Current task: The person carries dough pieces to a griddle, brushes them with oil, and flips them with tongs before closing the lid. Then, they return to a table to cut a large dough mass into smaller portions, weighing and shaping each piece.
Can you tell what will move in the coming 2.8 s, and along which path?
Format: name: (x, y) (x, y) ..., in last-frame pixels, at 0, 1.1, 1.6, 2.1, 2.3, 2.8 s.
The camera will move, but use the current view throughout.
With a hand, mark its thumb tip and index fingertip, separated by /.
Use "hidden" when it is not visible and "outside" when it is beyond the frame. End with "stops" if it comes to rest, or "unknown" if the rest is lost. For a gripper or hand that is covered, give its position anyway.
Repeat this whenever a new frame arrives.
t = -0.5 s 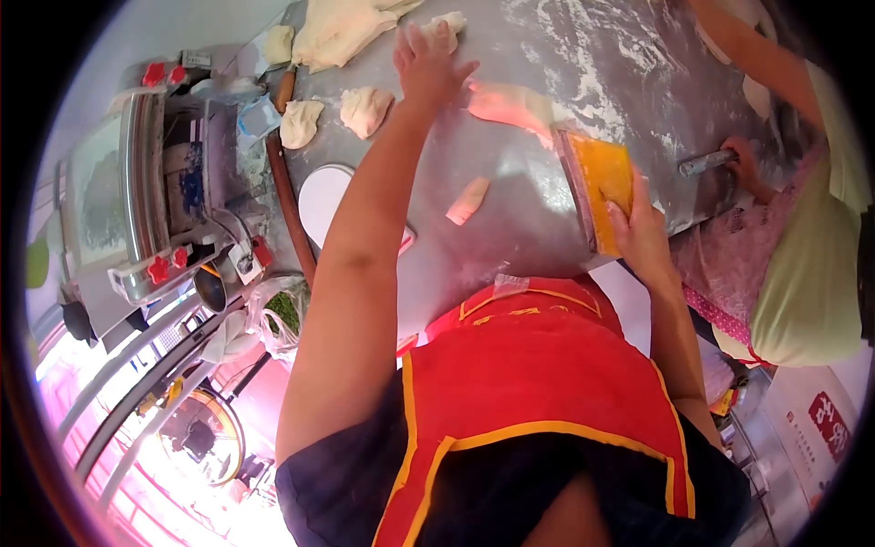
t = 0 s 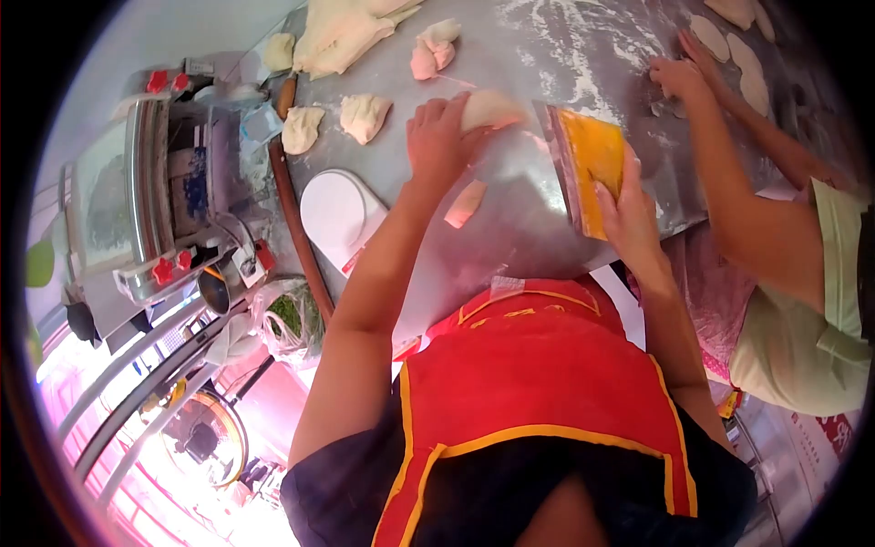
yellow dough scraper: (587, 167) (462, 130) (495, 188) (537, 235) stops
thick oblong dough piece: (489, 111) (327, 183) (311, 225) (311, 230) (311, 230) (314, 208)
left hand: (488, 137)/(470, 97) (342, 188)/(312, 176) (298, 242)/(284, 234) (294, 255)/(284, 246) (294, 247)/(282, 239) (327, 210)/(295, 203)
right hand: (601, 184)/(621, 139) (468, 136)/(462, 85) (509, 192)/(495, 132) (549, 240)/(539, 189) (546, 239)/(536, 190) (551, 232)/(543, 186)

